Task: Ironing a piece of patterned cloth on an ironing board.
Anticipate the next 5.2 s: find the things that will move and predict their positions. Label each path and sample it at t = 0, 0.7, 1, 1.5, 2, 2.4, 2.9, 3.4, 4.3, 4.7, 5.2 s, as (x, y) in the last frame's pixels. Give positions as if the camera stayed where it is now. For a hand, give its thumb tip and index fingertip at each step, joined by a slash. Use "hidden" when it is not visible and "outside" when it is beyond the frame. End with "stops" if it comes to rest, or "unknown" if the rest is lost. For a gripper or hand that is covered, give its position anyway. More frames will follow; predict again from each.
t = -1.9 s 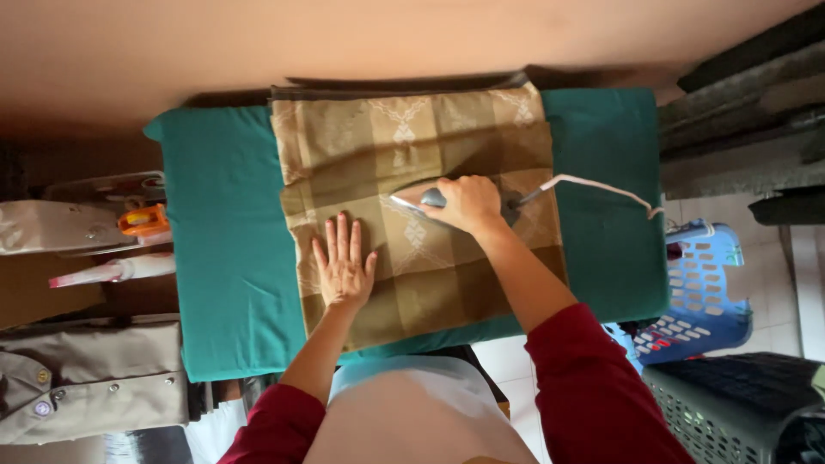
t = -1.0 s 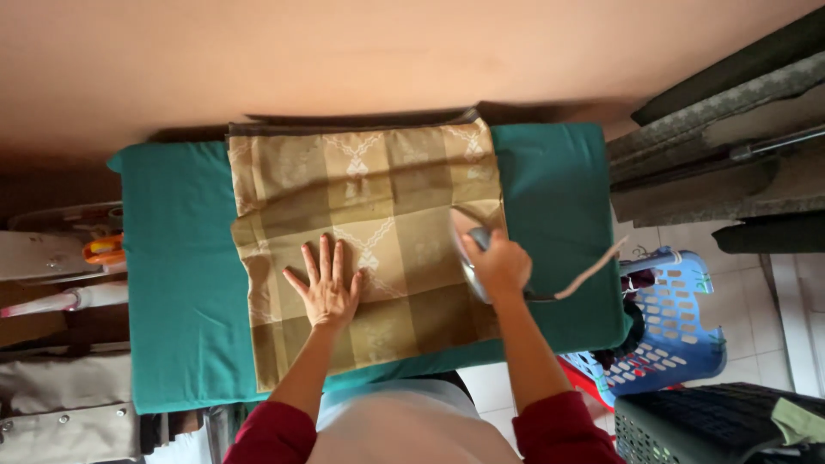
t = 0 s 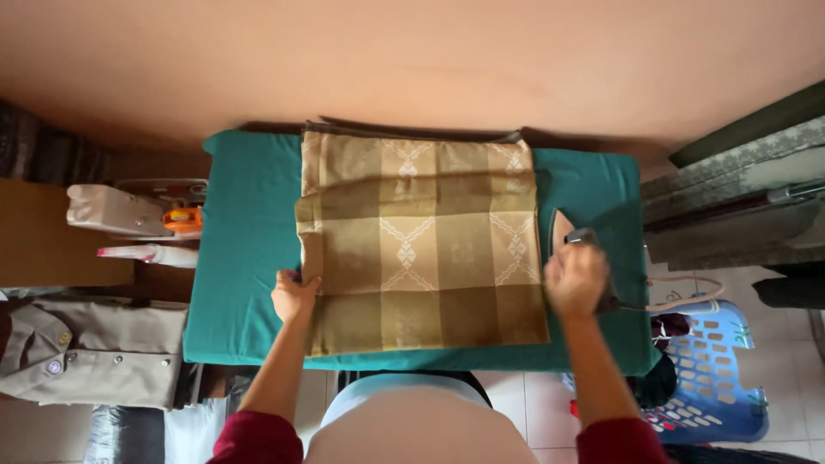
brown and tan checked cloth: (420, 240) (415, 238) (416, 250) (412, 278) (413, 247) stops
electric iron with grey handle: (577, 262) (577, 262) (577, 262) (577, 262) (577, 262) (572, 265) (480, 337) (494, 268) (417, 221) (395, 325) (343, 208)
left hand: (315, 276)/(295, 274) (320, 282)/(316, 283) (304, 312)/(307, 304) (300, 386)/(304, 373) (301, 371)/(292, 376) (409, 349)/(417, 321) (404, 324)/(407, 298) (383, 316)/(379, 285) (349, 317)/(345, 288) (313, 276)/(300, 249) (303, 338)/(288, 331)
right hand: (553, 253)/(569, 244) (508, 285)/(529, 277) (527, 319)/(526, 307) (523, 396)/(517, 380) (551, 317)/(562, 329) (567, 243)/(592, 256) (461, 338)/(485, 333) (478, 247)/(505, 249) (391, 208)/(415, 213) (377, 347)/(388, 320) (311, 208)/(337, 193)

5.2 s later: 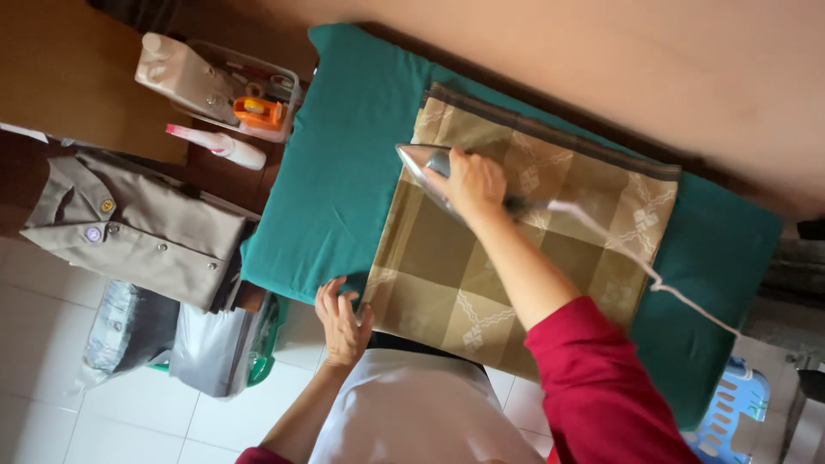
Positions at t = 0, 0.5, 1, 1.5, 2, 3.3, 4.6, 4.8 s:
electric iron with grey handle: (454, 184) (414, 287) (399, 199) (464, 245) (475, 118) (565, 151) (640, 215) (685, 208)
left hand: (365, 305)/(354, 294) (363, 316)/(357, 314) (362, 315)/(355, 312) (419, 285)/(414, 245) (431, 284)/(416, 240) (456, 248)/(446, 205) (571, 362)/(589, 326) (588, 379)/(609, 344)
right hand: (423, 174)/(455, 166) (387, 295)/(413, 276) (366, 195)/(394, 178) (437, 248)/(466, 227) (449, 104)/(484, 97) (538, 134)/(572, 131) (623, 195)/(652, 209) (668, 181)/(698, 195)

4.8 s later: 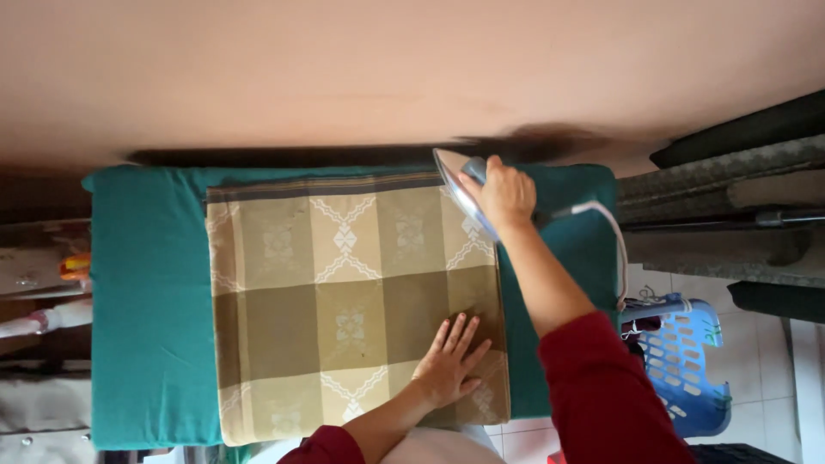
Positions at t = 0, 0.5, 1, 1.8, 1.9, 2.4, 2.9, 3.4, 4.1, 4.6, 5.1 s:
electric iron with grey handle: (480, 196) (455, 227) (466, 315) (442, 292) (447, 256) (426, 248) (363, 385) (315, 208) (315, 360) (240, 318) (237, 335)
left hand: (481, 384)/(488, 341) (506, 392)/(520, 359) (497, 445)/(513, 423) (379, 345)/(359, 311) (379, 345)/(359, 309) (364, 342)/(341, 311) (270, 370)/(241, 343) (272, 372)/(241, 349) (250, 381)/(237, 381) (251, 394)/(241, 400) (242, 406)/(231, 411)
right hand: (458, 176)/(492, 175) (433, 253)/(444, 230) (455, 346)/(467, 324) (414, 294)/(442, 277) (420, 252)/(452, 244) (398, 262)/(425, 241) (345, 411)/(358, 382) (284, 203)/(319, 186) (291, 366)/(314, 342) (209, 309)/(237, 292) (209, 333)/(242, 317)

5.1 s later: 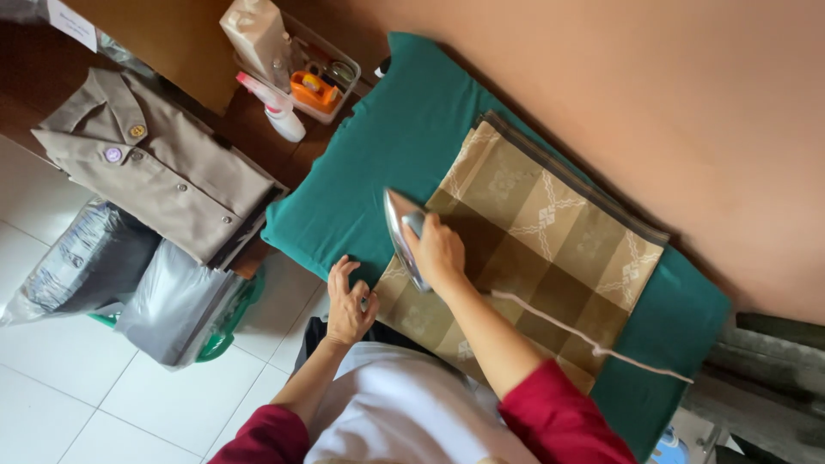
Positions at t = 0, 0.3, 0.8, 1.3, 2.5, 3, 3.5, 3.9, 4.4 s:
electric iron with grey handle: (418, 241) (415, 262) (397, 233) (462, 306) (499, 131) (467, 264) (500, 321) (561, 205) (556, 274)
left hand: (371, 295)/(365, 293) (369, 296)/(365, 294) (369, 298)/(365, 295) (379, 297)/(377, 274) (431, 297)/(418, 255) (414, 273)/(392, 237) (449, 276)/(447, 234) (444, 273)/(441, 232) (443, 269)/(441, 230)
right hand: (403, 223)/(428, 229) (403, 251)/(427, 252) (379, 214)/(403, 216) (442, 299)/(464, 293) (488, 108)/(517, 109) (442, 263)/(461, 253) (479, 316)/(503, 309) (551, 181)/(575, 193) (531, 278)/(543, 273)

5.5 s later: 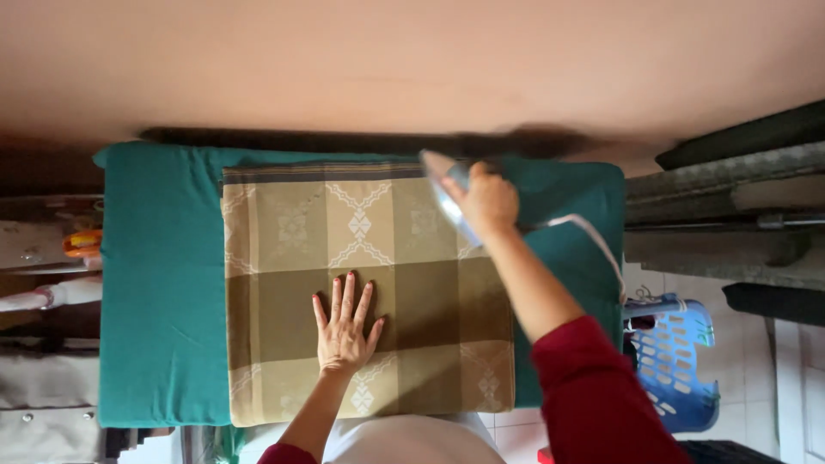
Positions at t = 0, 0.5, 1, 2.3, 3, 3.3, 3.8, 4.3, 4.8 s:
brown and tan checked cloth: (369, 291) (369, 291) (369, 291) (358, 284) (366, 309) (361, 330) (345, 416) (364, 286) (380, 239)
electric iron with grey handle: (462, 197) (484, 217) (498, 349) (544, 364) (574, 373) stops
left hand: (381, 320)/(367, 281) (380, 322)/(366, 283) (373, 334)/(362, 296) (235, 393)/(203, 407) outside outside outside (145, 387)/(152, 357) (244, 203)/(226, 182)
right hand: (444, 182)/(478, 178) (467, 241)/(465, 217) (492, 390)/(494, 361) (535, 342)/(564, 354) (468, 406)/(492, 390) (474, 419)/(473, 401) outside/(556, 460) (589, 306)/(591, 294) (507, 181)/(505, 179)

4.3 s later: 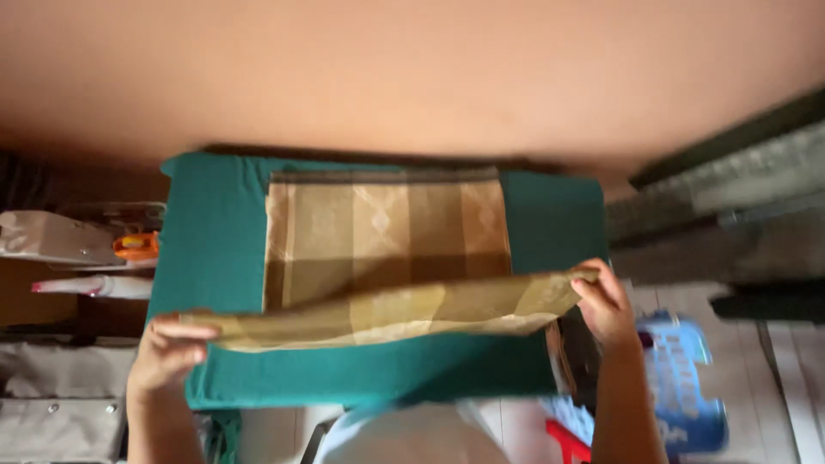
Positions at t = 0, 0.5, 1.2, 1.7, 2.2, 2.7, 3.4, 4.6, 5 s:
brown and tan checked cloth: (387, 264) (394, 246) (392, 243) (396, 241) (387, 267) stops
electric iron with grey handle: (571, 361) (571, 361) (571, 361) (571, 361) (571, 361) (576, 347) (526, 348) (474, 342) (469, 240)
left hand: (200, 355)/(207, 330) (279, 216)/(265, 199) (282, 268)/(272, 249) (291, 304)/(281, 285) (271, 318)/(251, 301) (316, 305)/(301, 270) (479, 316)/(494, 295) (403, 294)/(396, 259) (396, 304)/(388, 269)
right hand: (577, 285)/(577, 274) (501, 198)/(499, 197) (498, 217)/(498, 215) (507, 302)/(504, 277) (505, 340)/(504, 316) (594, 321)/(622, 334) (531, 324)/(548, 333) (468, 329)/(485, 332) (457, 220)/(479, 222)

